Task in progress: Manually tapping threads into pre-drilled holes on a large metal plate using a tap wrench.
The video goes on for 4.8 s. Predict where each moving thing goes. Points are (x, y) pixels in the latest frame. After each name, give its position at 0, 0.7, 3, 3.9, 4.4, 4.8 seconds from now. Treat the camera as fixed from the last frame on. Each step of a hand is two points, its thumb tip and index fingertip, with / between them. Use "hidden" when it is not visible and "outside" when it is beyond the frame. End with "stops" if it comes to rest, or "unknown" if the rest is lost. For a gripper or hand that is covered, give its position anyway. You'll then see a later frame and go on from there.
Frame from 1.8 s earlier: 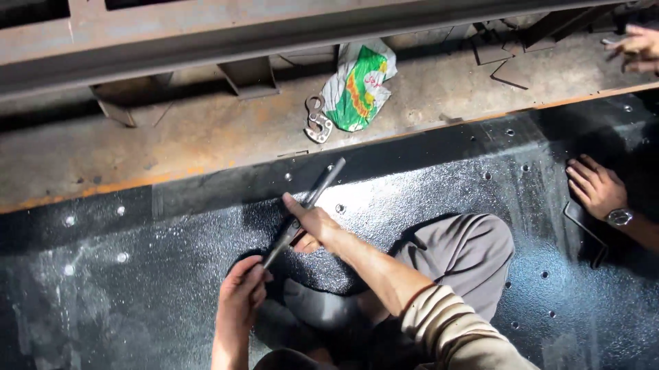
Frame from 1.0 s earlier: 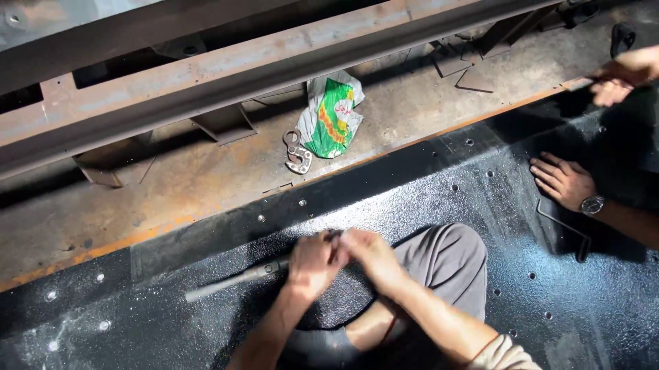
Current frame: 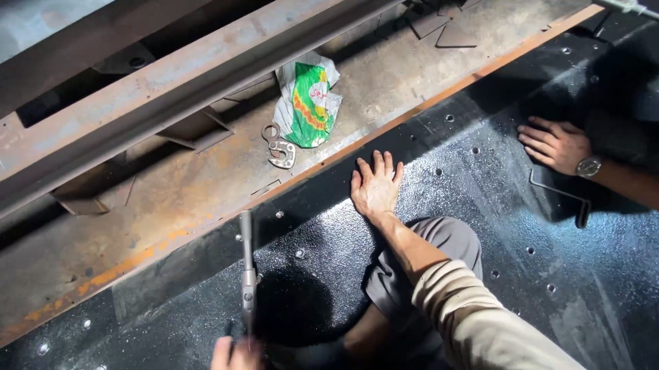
steel tap wrench: (248, 288) (248, 294) (245, 301) (246, 305) (249, 301) (253, 300)
left hand: (259, 351)/(255, 347) (262, 354)/(256, 345) (172, 232)/(184, 236) (192, 339)/(198, 326) (316, 243)/(308, 249) (316, 355)/(304, 353)

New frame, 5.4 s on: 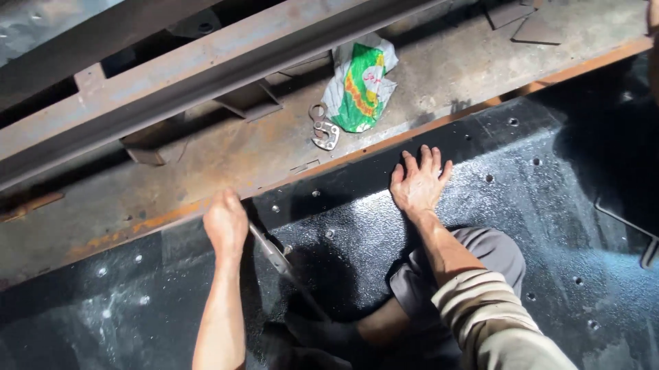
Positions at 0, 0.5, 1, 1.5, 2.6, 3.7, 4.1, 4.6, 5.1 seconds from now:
steel tap wrench: (275, 257) (274, 258) (286, 254) (271, 258) (260, 242) (258, 247) (259, 253) (262, 245) (268, 250)
left hand: (231, 194)/(233, 200) (339, 257)/(335, 250) (255, 284)/(249, 293) (278, 238)/(271, 238) (274, 283)/(284, 251) (263, 274)/(272, 243) (280, 259)/(266, 238) (259, 262)/(272, 234) (279, 256)/(269, 244)

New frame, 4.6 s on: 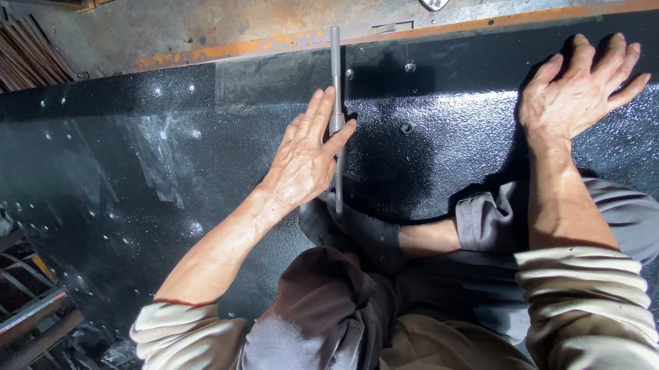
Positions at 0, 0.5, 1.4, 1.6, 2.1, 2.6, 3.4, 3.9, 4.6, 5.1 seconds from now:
steel tap wrench: (337, 128) (339, 134) (346, 145) (341, 144) (344, 143) (339, 133) (330, 150) (415, 149) (544, 188) (626, 251)
left hand: (328, 148)/(353, 118) (351, 146)/(341, 127) (324, 139)/(350, 136) (328, 141)/(345, 135) (314, 152)/(326, 140) (368, 289)/(380, 263) (302, 271)/(306, 259) unknown
right hand: (558, 78)/(574, 56) (560, 79)/(575, 56) (558, 81)/(574, 60) (555, 77)/(573, 59) (334, 134)/(353, 126) (329, 142)/(341, 127) (334, 157)/(324, 151) (417, 169)/(427, 159) (578, 222)/(585, 209) (603, 261)/(617, 245)

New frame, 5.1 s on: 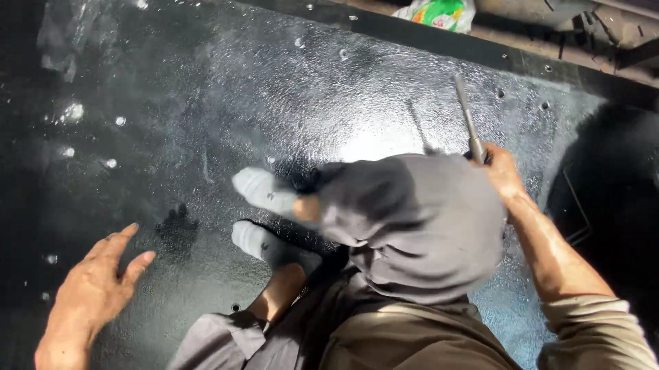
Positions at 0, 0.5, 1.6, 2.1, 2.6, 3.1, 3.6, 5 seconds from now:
steel tap wrench: (480, 155) (291, 67) (279, 149) (282, 157) (287, 171) (280, 149) (285, 144) (265, 154)
left hand: (149, 251)/(127, 223) (108, 221)/(83, 193) (166, 221)/(156, 198) (166, 244)/(169, 235) (131, 215)/(160, 210) (129, 215)/(158, 208) (122, 192)/(120, 179) (241, 125)/(248, 130)
right hand: (468, 163)/(475, 155) (285, 95)/(268, 82) (275, 157)/(280, 148) (283, 160)/(281, 149) (290, 164)/(275, 162) (278, 156)/(276, 148) (271, 139)/(278, 139) (266, 151)/(270, 149)

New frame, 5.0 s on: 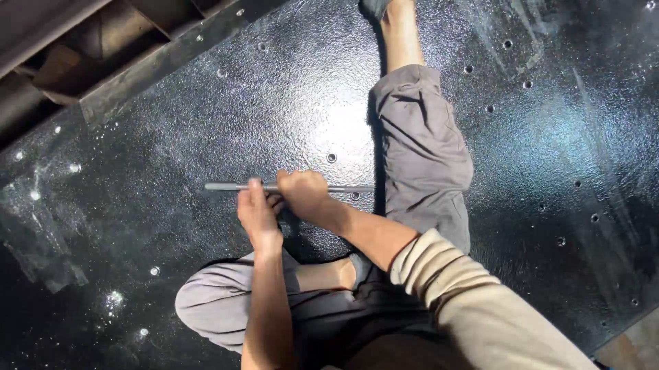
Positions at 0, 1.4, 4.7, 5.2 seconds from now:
left hand: (249, 186)/(257, 185) (289, 237)/(301, 237) (351, 117)/(341, 125) unknown
right hand: (286, 187)/(288, 182) (294, 182)/(287, 128) unknown

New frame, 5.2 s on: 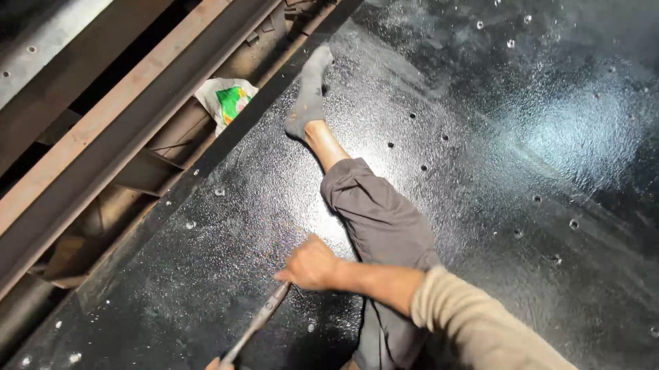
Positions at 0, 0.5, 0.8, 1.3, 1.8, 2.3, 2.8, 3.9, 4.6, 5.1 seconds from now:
steel tap wrench: (272, 304) (273, 310) (269, 306) (276, 304) (275, 307) (273, 311) (270, 311) (259, 315) (257, 315) (269, 310)

